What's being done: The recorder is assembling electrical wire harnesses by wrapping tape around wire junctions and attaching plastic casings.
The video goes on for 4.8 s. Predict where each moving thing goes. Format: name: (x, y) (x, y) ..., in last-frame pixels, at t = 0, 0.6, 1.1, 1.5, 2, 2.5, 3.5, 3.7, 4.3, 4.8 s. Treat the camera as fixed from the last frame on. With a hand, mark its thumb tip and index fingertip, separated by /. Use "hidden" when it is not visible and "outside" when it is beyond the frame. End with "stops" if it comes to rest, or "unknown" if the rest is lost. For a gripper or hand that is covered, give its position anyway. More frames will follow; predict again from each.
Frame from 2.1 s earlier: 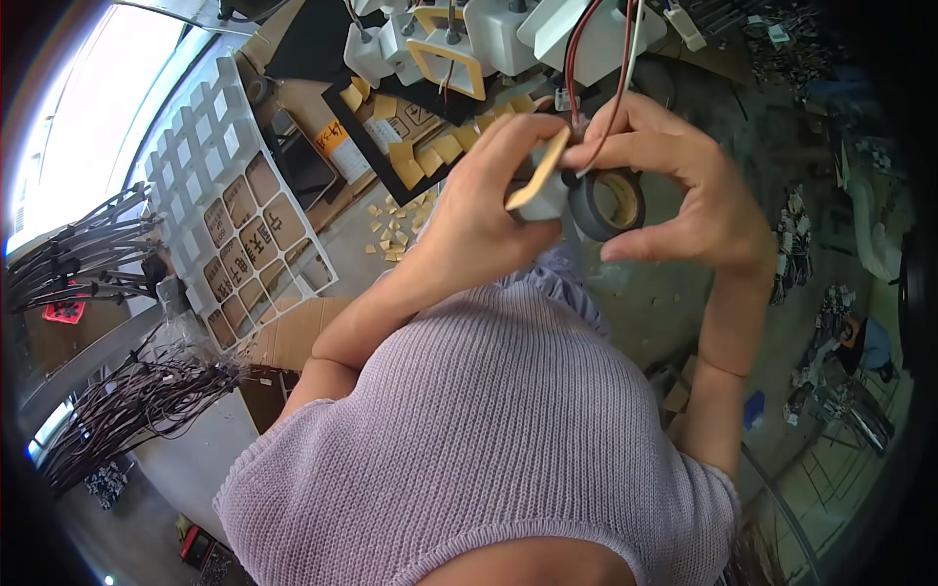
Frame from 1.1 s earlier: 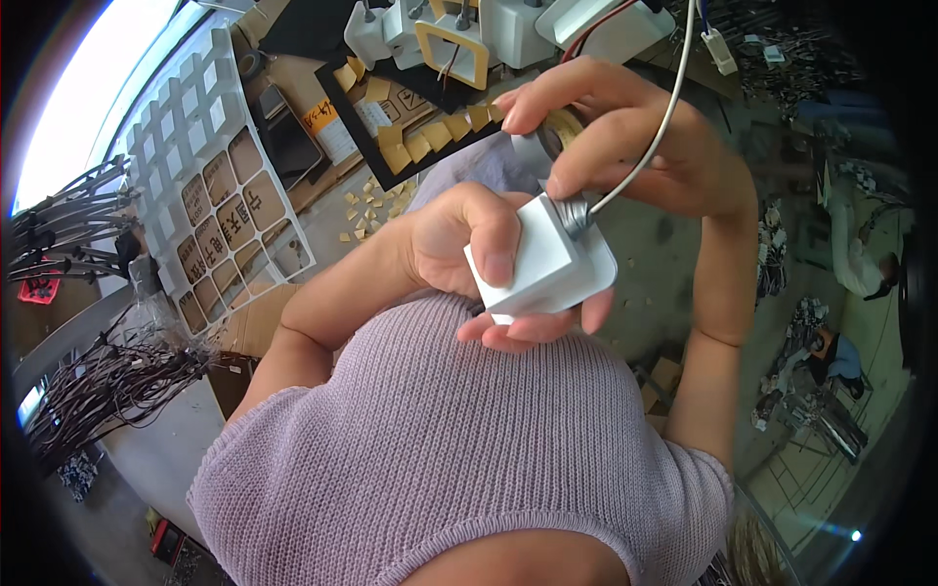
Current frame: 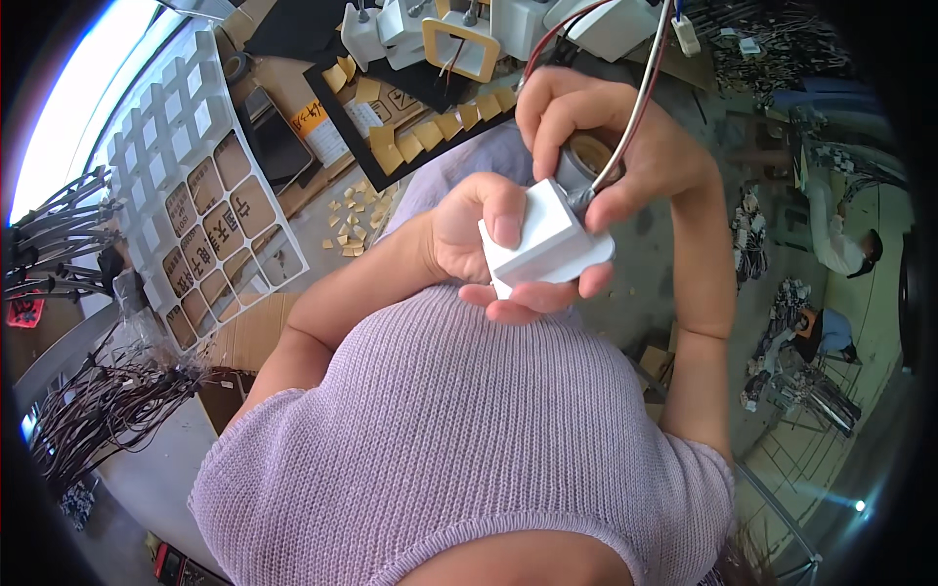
grey tape roll: (586, 158) (599, 167) (603, 145) (575, 167) (531, 143) (579, 168) (549, 208) (540, 175) (592, 183) (634, 239)
small white plastic casing with wires: (542, 242) (548, 217) (527, 163) (542, 240) (513, 200) (498, 176) (490, 218) (519, 267) (489, 193) (450, 175)
left hand: (499, 223)/(610, 260) (543, 247)/(591, 248) (541, 203)/(540, 148) (574, 191)/(588, 241) (551, 172)/(558, 156) (540, 178)/(536, 163) (535, 195)/(542, 197) (539, 199)/(555, 238) (535, 202)/(528, 193) (461, 187)/(464, 180)
right hand: (608, 244)/(553, 178) (611, 232)/(568, 94) (676, 156)/(602, 108) (612, 215)/(566, 83) (614, 201)/(595, 153) (551, 183)/(557, 145) (610, 253)/(563, 173) (611, 207)/(548, 126) (568, 188)/(555, 168) (693, 257)/(679, 269)

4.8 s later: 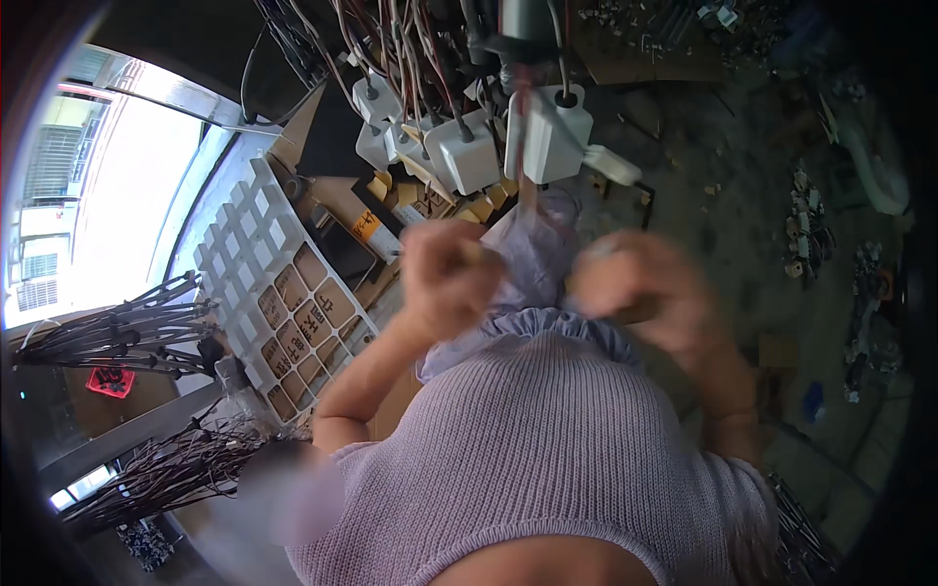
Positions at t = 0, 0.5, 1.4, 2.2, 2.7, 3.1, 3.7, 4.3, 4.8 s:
grey tape roll: (604, 278) (634, 241) (684, 170) (588, 279) (691, 205) (647, 155) (654, 164) (701, 163) (656, 200)
small white plastic casing with wires: (472, 259) (356, 189) hidden hidden hidden hidden hidden hidden hidden
large white plastic casing with wires: (548, 135) (526, 53) (554, 197) (546, 159) (541, 158) (565, 192) (542, 206) (538, 167) (583, 196)
left hand: (484, 266)/(482, 262) (375, 177)/(352, 154) (615, 252)/(608, 155) (524, 117)/(590, 111) (577, 168)/(584, 119) (589, 223)/(576, 137) (584, 256)/(606, 140) (589, 194)/(591, 134) (606, 229)/(601, 145)
right hand: (661, 278)/(658, 291) (538, 30)/(533, 32) (706, 139)/(666, 134) (580, 326)/(567, 249) (684, 230)/(663, 170) (603, 220)/(636, 122) (642, 230)/(631, 115) (706, 208)/(678, 138) (614, 280)/(632, 166)

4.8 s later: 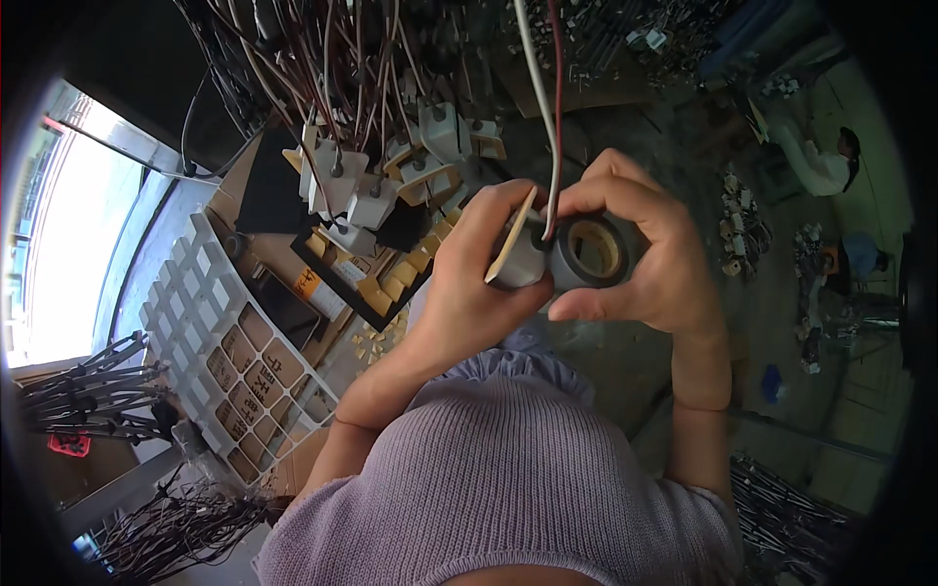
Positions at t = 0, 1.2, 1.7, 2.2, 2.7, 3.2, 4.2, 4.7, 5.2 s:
grey tape roll: (591, 251) (518, 276) (552, 214) (504, 240) (549, 249) (544, 212) (508, 238) (514, 237) (520, 237)
large white plastic casing with wires: (519, 246) (540, 384) (523, 293) (491, 211) (506, 347) (509, 240) (508, 330) (521, 294) (518, 339)
left hand: (544, 277)/(535, 198) (492, 417)/(599, 439) (533, 335)/(582, 310) (522, 256)/(505, 196) (482, 346)/(572, 362) (546, 262)/(536, 247) (512, 267)/(553, 274) (522, 231)/(539, 242) (522, 277)/(544, 293)
right hand: (557, 330)/(567, 219) (572, 310)/(504, 293) (576, 256)/(540, 256) (551, 341)/(524, 266) (564, 321)/(524, 270) (588, 255)/(533, 142) (548, 275)/(464, 205) (506, 190)/(511, 139) (505, 258)/(489, 219)

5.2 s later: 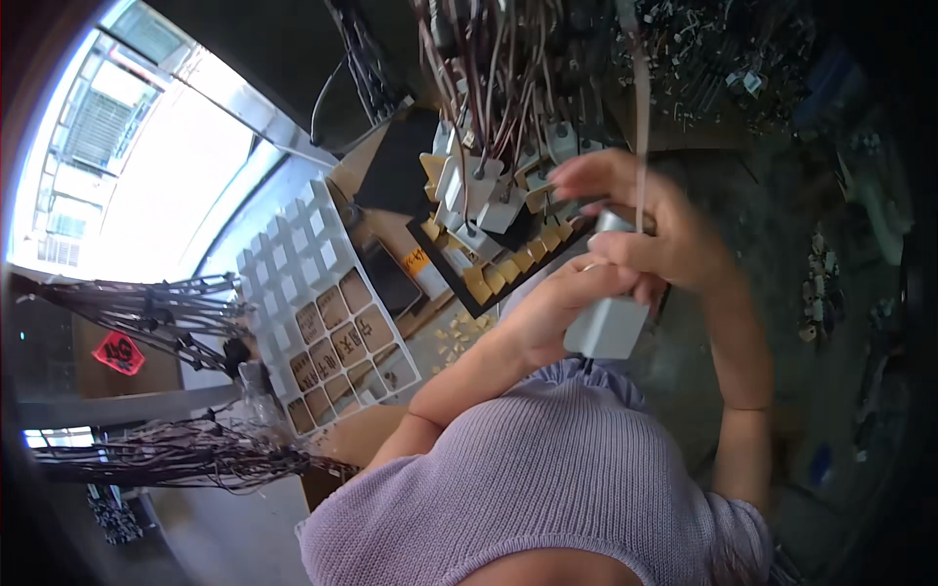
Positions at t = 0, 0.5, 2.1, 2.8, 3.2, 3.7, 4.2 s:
grey tape roll: (621, 231) hidden (498, 355) (502, 349) (503, 352) (498, 364) (482, 355)
large white plastic casing with wires: (607, 322) (481, 339) hidden hidden hidden hidden hidden
wire harness bundle with white casings: (495, 103) (495, 103) (377, 142) (393, 172) (394, 212) (598, 218) (598, 218)
left hand: (618, 266)/(635, 286) (490, 348)/(504, 335) (274, 137)/(304, 99) (326, 129)/(333, 133) (307, 147)/(332, 134) (411, 361)/(387, 322) (486, 378)/(467, 353)
right hand: (608, 245)/(598, 214) (666, 354)/(662, 352) (482, 333)/(477, 346) (490, 323)/(488, 338) (494, 324)/(483, 338) (490, 340)/(484, 365) (482, 369)/(471, 349)

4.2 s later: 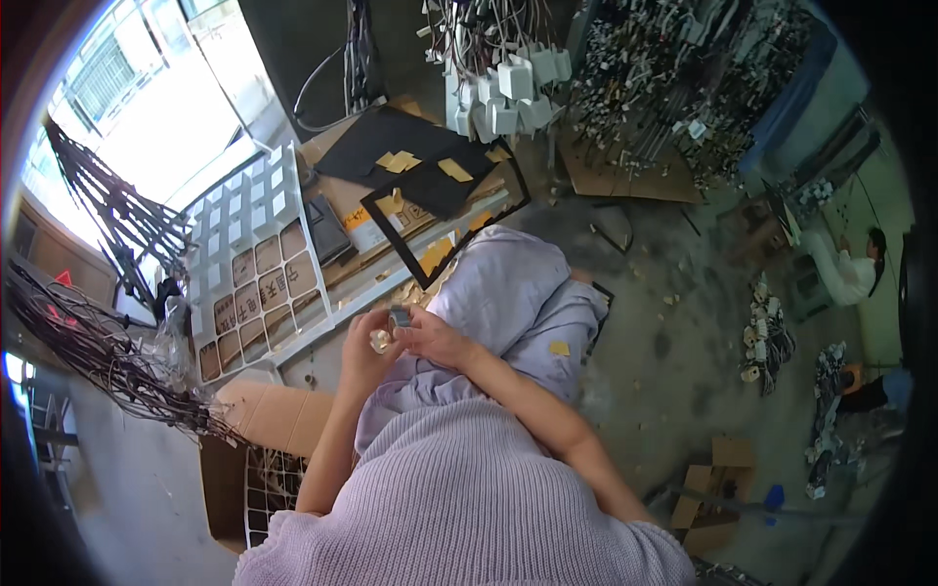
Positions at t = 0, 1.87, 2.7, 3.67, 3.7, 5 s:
wire harness bundle with white casings: (495, 59) (495, 59) outside (481, 94) stops
multicoloured wire harness bundle: (103, 359) (103, 359) (103, 359) (42, 352) (36, 358) hidden
black cable bundle: (117, 212) (117, 212) (117, 212) (117, 212) (117, 212) (112, 120)
right hand: (398, 328)/(391, 313) outside unknown

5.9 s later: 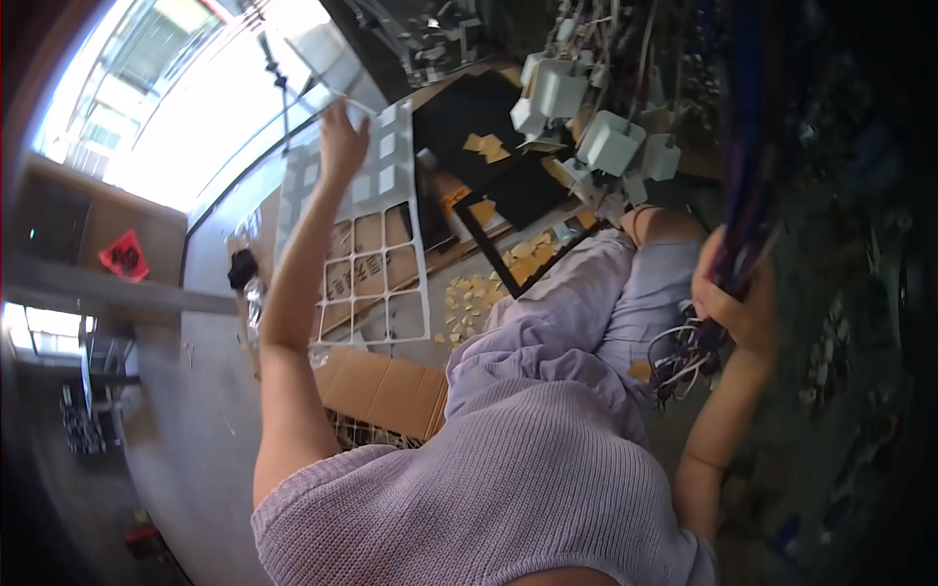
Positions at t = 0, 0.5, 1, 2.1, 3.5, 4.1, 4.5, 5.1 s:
grey tape roll: hidden hidden hidden (360, 222) (343, 277) stops
multicoloured wire harness bundle: (733, 242) (745, 220) (741, 170) (745, 119) (745, 119) (745, 119) (745, 119) (612, 105)
white plastic grid tray: (355, 220) (341, 227) stops
black foam frame with yellow tabs: (525, 227) (525, 227) (525, 227) (536, 229) (397, 134) (424, 131) stops
black foam sheet: (484, 139) (484, 139) (484, 139) (484, 139) (505, 158) (503, 179) (500, 175) (593, 140)
left hand: (370, 117)/(339, 99) (342, 192)/(331, 192) (437, 182)/(419, 158) (358, 224)/(360, 202) (364, 150)/(366, 147) (392, 159)/(380, 153) (518, 190)/(490, 154) (674, 146)/(639, 52)
right hand: (697, 287)/(705, 268) (694, 270)/(705, 258) (682, 234)/(692, 217) (587, 215)/(573, 205) (565, 128)/(571, 138) (531, 147)/(541, 135) (511, 155)/(520, 134) (624, 221)/(647, 183)

